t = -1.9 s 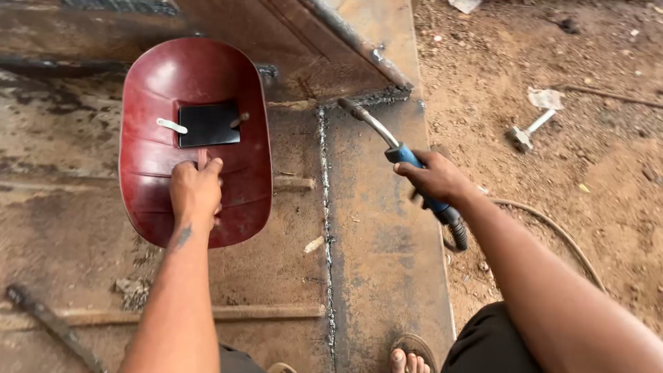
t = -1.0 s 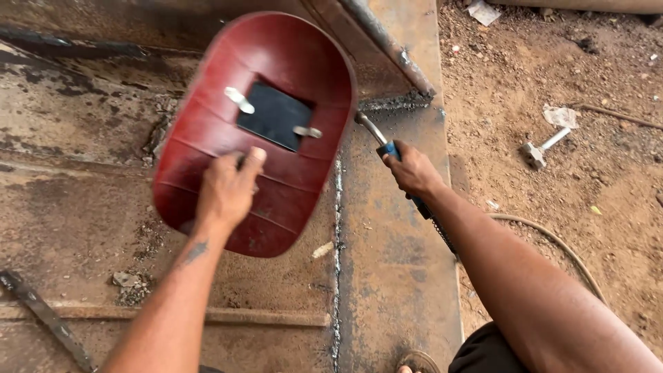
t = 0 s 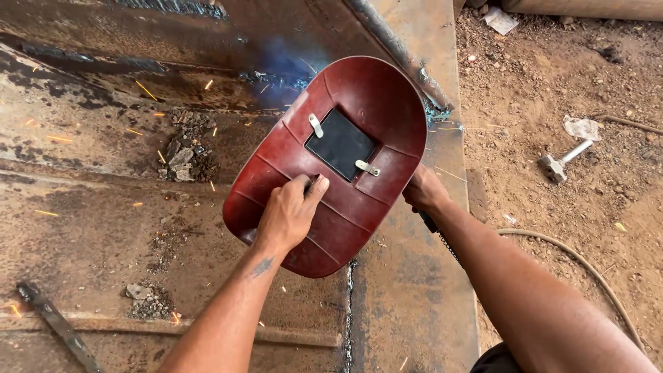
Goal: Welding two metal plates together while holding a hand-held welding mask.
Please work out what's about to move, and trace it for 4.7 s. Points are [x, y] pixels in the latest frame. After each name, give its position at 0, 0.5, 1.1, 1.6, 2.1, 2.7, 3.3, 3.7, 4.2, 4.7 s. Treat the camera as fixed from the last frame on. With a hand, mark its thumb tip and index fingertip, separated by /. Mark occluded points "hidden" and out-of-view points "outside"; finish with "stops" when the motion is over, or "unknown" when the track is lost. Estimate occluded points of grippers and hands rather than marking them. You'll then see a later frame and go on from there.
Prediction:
red hand-held welding mask: [327, 167] [301, 157] [231, 160] [240, 153] [251, 157] [267, 153] [249, 148] [263, 148] [323, 160] [350, 170]
blue-handled welding torch with hose: [422, 210] [417, 180] [429, 160] [424, 163] [427, 162] [423, 162] [423, 162] [423, 162] [433, 180] [453, 199]
left hand: [325, 177]/[309, 199] [301, 169]/[295, 194] [247, 177]/[231, 188] [256, 172]/[238, 197] [260, 182]/[248, 198] [272, 172]/[263, 196] [261, 168]/[251, 190] [273, 169]/[261, 194] [319, 185]/[308, 201] [342, 197]/[324, 212]
right hand: [405, 182]/[396, 171] [404, 171]/[406, 163] [421, 147]/[415, 149] [414, 148]/[408, 151] [417, 147]/[413, 153] [415, 148]/[413, 153] [414, 147]/[411, 150] [413, 148]/[410, 150] [411, 147]/[410, 161] [408, 144]/[401, 135]

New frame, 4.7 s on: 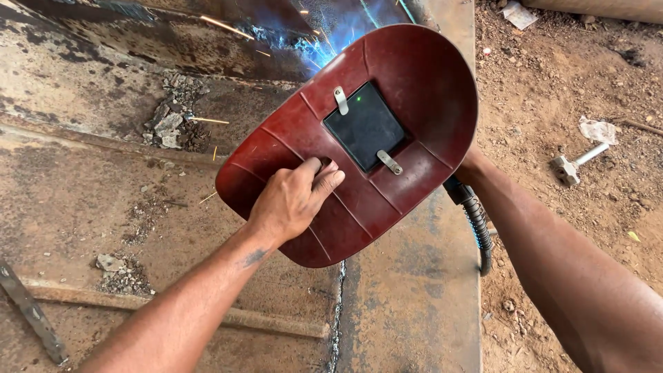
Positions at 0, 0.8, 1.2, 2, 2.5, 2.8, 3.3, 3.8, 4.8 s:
right hand: [412, 125]/[405, 116] [418, 120]/[406, 98] [438, 158]/[426, 137] [482, 225]/[467, 201] [482, 181]/[468, 162] [469, 179]/[456, 161] [458, 204]/[445, 185] [456, 218]/[443, 199] [451, 224]/[439, 206]

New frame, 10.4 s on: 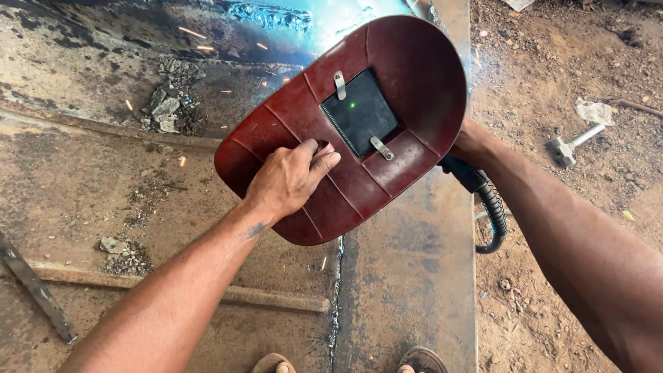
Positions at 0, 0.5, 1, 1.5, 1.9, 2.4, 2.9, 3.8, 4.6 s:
right hand: [451, 213]/[442, 203] [451, 213]/[441, 204] [452, 213]/[442, 205] [452, 212]/[443, 205] [453, 213]/[444, 205] [454, 212]/[445, 206] [426, 140]/[419, 139] [427, 137]/[421, 139] [452, 189]/[446, 190]

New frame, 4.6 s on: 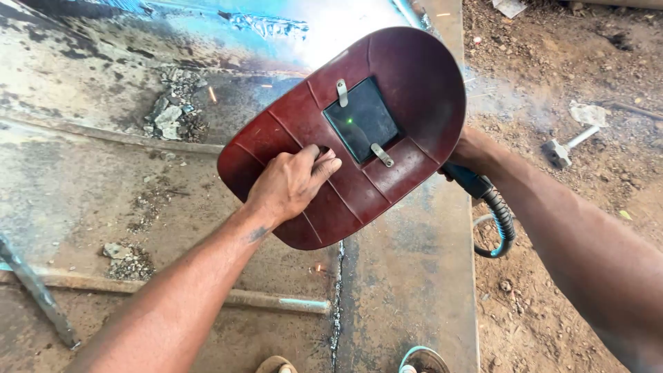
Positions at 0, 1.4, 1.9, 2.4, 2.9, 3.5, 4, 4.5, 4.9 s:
red hand-held welding mask: [344, 138] [349, 151] [349, 153] [340, 141] [200, 129] [197, 125] [213, 127] [231, 120] [284, 124]
blue-handled welding torch with hose: [456, 172] [456, 183] [457, 186] [456, 181] [453, 148] [443, 146] [436, 141] [428, 149] [427, 149]
left hand: [336, 159]/[315, 177] [343, 167]/[319, 182] [342, 169]/[321, 186] [325, 160]/[315, 163] [220, 145]/[199, 155] [219, 144]/[196, 155] [232, 145]/[211, 159] [250, 141]/[231, 152] [288, 143]/[274, 159]
right hand: [451, 194]/[445, 194] [453, 185]/[446, 188] [430, 146]/[424, 154] [427, 150]/[422, 160] [443, 129]/[433, 134] [431, 129]/[424, 135] [427, 127]/[421, 131] [419, 133]/[414, 141] [417, 132]/[412, 137]

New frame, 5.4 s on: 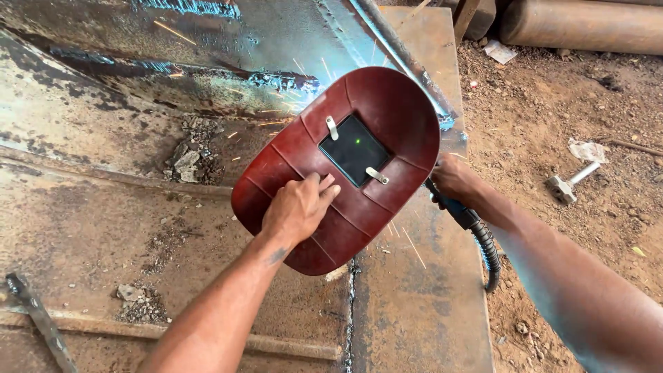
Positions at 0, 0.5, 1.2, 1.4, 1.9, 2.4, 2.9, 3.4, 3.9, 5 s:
red hand-held welding mask: [338, 170] [340, 173] [337, 172] [314, 151] [199, 136] [208, 147] [238, 149] [252, 147] [317, 156] [350, 172]
blue-handled welding torch with hose: [439, 194] [440, 198] [438, 197] [433, 173] [447, 170] [438, 165] [423, 160] [420, 165] [427, 176] [452, 199]
left hand: [336, 187]/[318, 196] [336, 191]/[319, 201] [336, 187]/[318, 198] [319, 171]/[306, 175] [220, 154]/[205, 164] [226, 166]/[216, 187] [253, 168]/[237, 189] [266, 166]/[251, 187] [314, 183]/[302, 186] [344, 194]/[321, 204]
right hand: [423, 168]/[420, 175] [419, 163]/[419, 172] [415, 165]/[415, 173] [419, 159]/[417, 163] [435, 157]/[433, 162] [428, 155]/[424, 153] [418, 149]/[409, 150] [415, 152]/[409, 151] [411, 155]/[409, 156] [431, 212]/[428, 211]

